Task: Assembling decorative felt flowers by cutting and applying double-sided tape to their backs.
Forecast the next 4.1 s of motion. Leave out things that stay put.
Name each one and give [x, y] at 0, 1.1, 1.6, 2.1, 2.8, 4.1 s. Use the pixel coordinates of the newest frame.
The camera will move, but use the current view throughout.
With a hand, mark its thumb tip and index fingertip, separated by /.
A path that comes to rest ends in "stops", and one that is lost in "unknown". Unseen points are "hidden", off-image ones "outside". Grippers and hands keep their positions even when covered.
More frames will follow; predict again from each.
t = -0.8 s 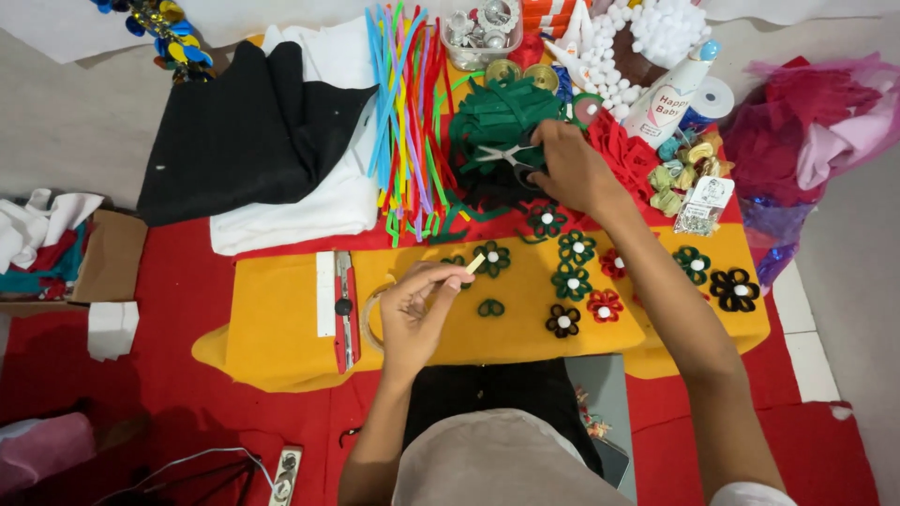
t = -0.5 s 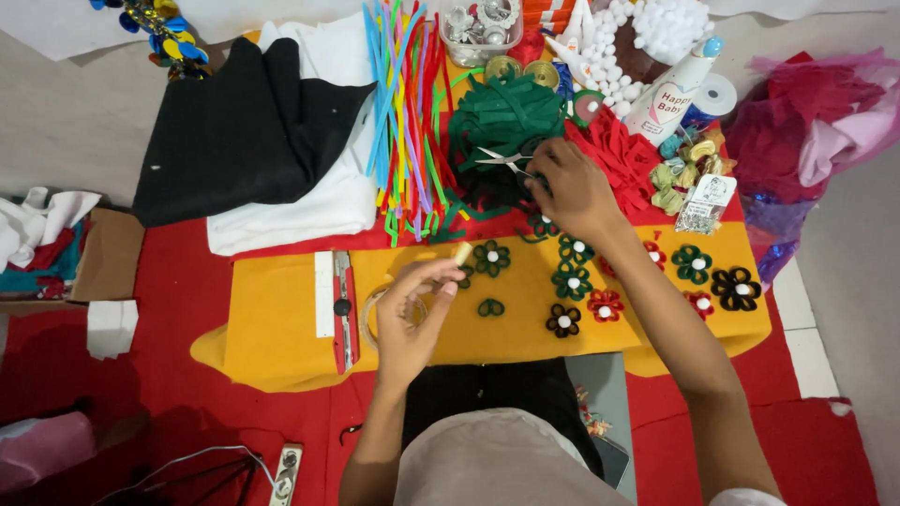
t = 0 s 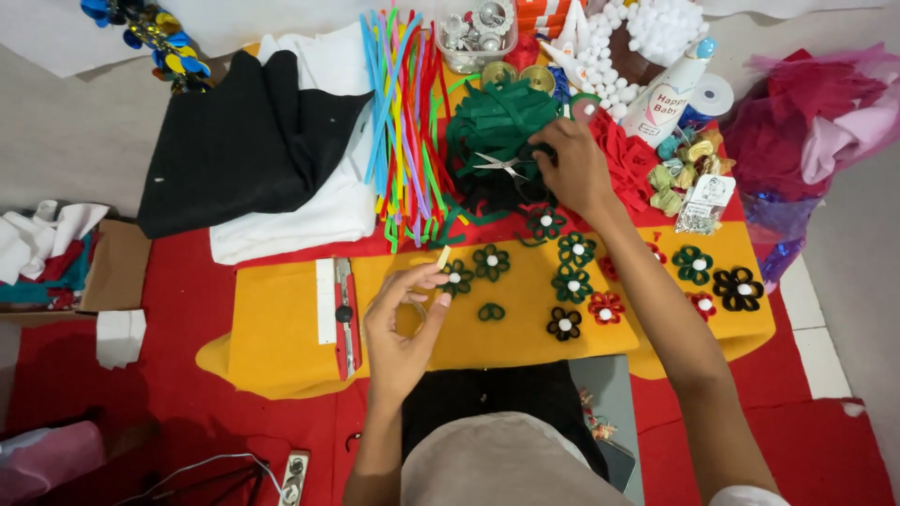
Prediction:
small piece of double-sided tape: [443, 257] [421, 220] [410, 221] [426, 210] [435, 207] [443, 150]
green felt strip: hidden [481, 239] [474, 270] [470, 258] [484, 264] [448, 206]
left hand: [446, 294]/[440, 263] [460, 229]/[416, 222] [452, 252]/[402, 230] [459, 251]/[417, 222] [467, 249]/[427, 215] [480, 195]/[438, 158]
right hand: [535, 156]/[533, 145] [514, 263]/[506, 244] [550, 140]/[542, 128] [546, 111]/[543, 110] [517, 153]/[528, 134] [545, 92]/[548, 88]

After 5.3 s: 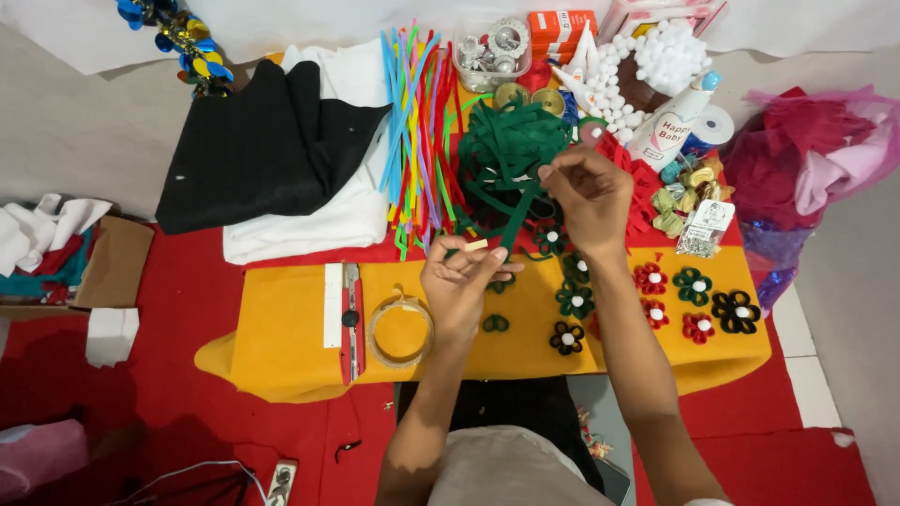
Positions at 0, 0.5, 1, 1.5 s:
green felt strip: [519, 214] [503, 237] [497, 241] [508, 246]
right hand: [540, 170]/[548, 170] [513, 240]/[510, 238] [530, 228]/[520, 217] [511, 232]/[514, 234]

